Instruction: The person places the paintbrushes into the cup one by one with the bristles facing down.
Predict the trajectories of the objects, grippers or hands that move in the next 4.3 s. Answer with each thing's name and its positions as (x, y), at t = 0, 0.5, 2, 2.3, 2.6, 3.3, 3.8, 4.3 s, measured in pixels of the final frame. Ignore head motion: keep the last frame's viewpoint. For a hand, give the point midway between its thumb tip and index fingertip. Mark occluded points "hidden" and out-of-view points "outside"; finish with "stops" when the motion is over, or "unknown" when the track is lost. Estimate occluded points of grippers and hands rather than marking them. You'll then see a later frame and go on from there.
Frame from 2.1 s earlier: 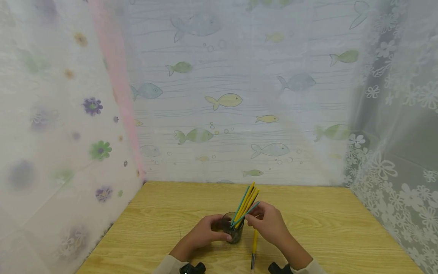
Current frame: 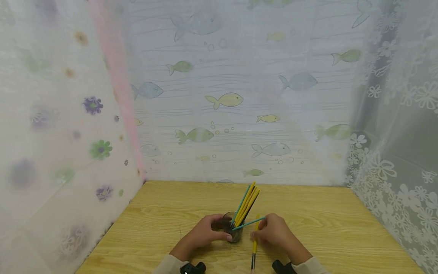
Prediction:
thick yellow paintbrush: (255, 243) (258, 244) (263, 224) (268, 210) (273, 205) (269, 198) (257, 205) (251, 212)
right hand: (253, 233) (254, 235) (261, 210) (267, 202) (271, 197) (267, 195) (257, 201) (251, 208)

